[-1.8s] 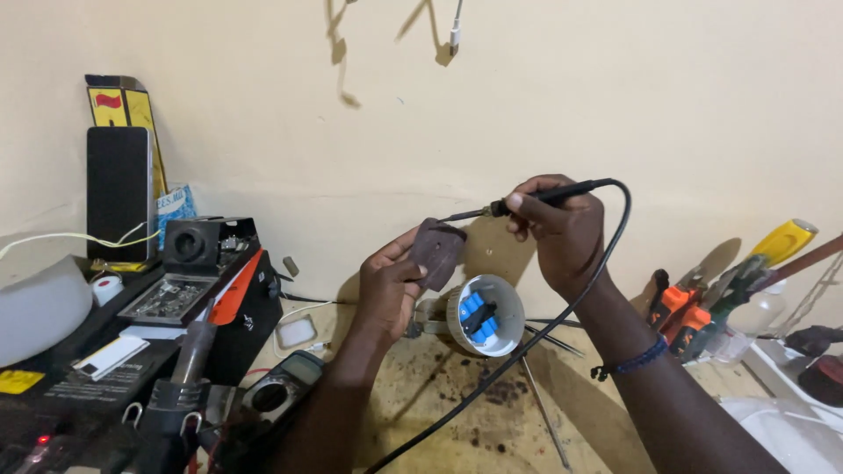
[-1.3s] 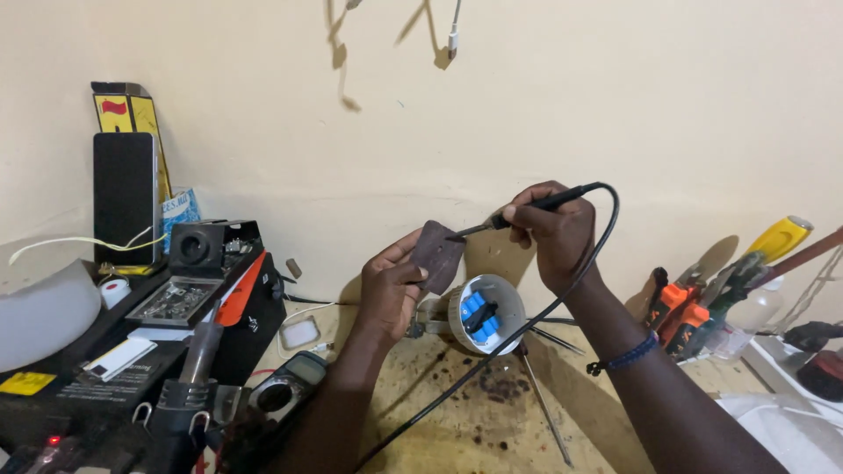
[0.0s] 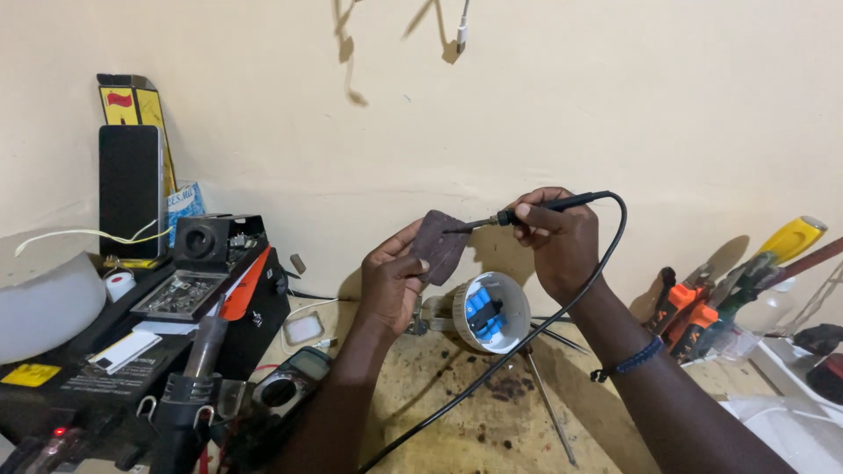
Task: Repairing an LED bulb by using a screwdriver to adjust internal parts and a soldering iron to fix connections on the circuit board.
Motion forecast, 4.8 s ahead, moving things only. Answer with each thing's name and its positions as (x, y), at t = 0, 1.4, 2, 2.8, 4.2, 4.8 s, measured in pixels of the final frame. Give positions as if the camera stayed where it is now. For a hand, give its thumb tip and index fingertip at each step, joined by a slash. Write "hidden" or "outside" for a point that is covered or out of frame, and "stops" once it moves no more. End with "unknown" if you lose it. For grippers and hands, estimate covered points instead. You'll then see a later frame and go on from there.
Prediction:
black corded soldering iron: (522, 213) (536, 208) (528, 207) (538, 202) (511, 215) (519, 211)
brown sandpaper piece with teal back: (439, 246) (433, 231) (436, 233) (384, 221) (415, 212) (434, 228)
left hand: (425, 264)/(421, 223) (440, 256)/(460, 235) (429, 253)/(433, 213) (374, 246)/(358, 202) (406, 229)/(414, 208) (443, 254)/(453, 236)
right hand: (516, 208)/(525, 201) (538, 192)/(546, 196) (535, 194)/(542, 193) (550, 184)/(556, 192) (510, 197)/(516, 216) (518, 190)/(527, 208)

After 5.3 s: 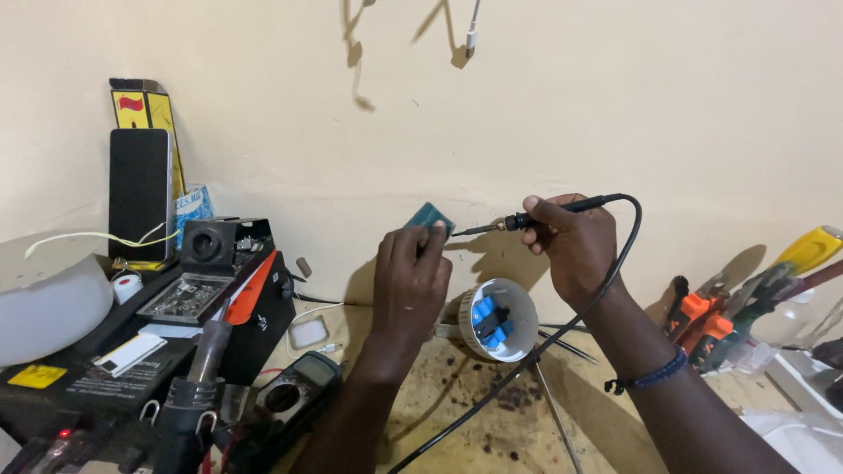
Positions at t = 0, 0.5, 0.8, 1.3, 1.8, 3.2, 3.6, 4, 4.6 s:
black corded soldering iron: (524, 219) (525, 220) (526, 223) (529, 219) (531, 218) (517, 220) (538, 204) (526, 210) (524, 214)
brown sandpaper piece with teal back: (428, 224) (434, 237) (440, 238) (433, 229) (442, 233) (430, 252) (349, 243) (355, 301) (365, 323)
left hand: (433, 250)/(442, 231) (440, 263)/(448, 245) (445, 265)/(455, 250) (446, 250)/(453, 245) (456, 259)/(468, 242) (417, 252)/(418, 225) (337, 234)/(334, 219) (340, 319)/(331, 304) (344, 302)/(343, 304)
right hand: (525, 201)/(537, 209) (527, 201)/(539, 211) (527, 202)/(542, 209) (530, 200)/(548, 208) (528, 199)/(544, 207) (527, 207)/(532, 205) (542, 185)/(555, 187) (528, 194)/(539, 193) (527, 197)/(538, 196)

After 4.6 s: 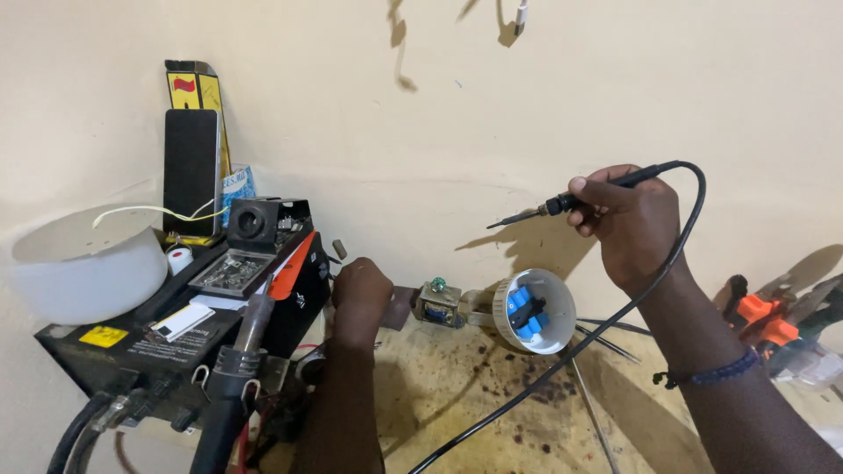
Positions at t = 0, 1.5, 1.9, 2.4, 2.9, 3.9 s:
black corded soldering iron: (569, 201) (565, 202) (562, 205) (524, 181) (229, 185) (230, 220)
small metal transformer with green top: (439, 304) (401, 271) (398, 281) (386, 281) hidden hidden
left hand: (377, 284)/(376, 287) (409, 276)/(387, 275) (410, 293)/(382, 284) (466, 247)/(449, 254) (463, 267)/(460, 280) (477, 268)/(465, 278)
right hand: (574, 184)/(585, 183) (568, 185)/(578, 182) (566, 190)/(574, 187) (518, 170)/(530, 169) (209, 202)/(205, 168) (354, 311)/(364, 323)

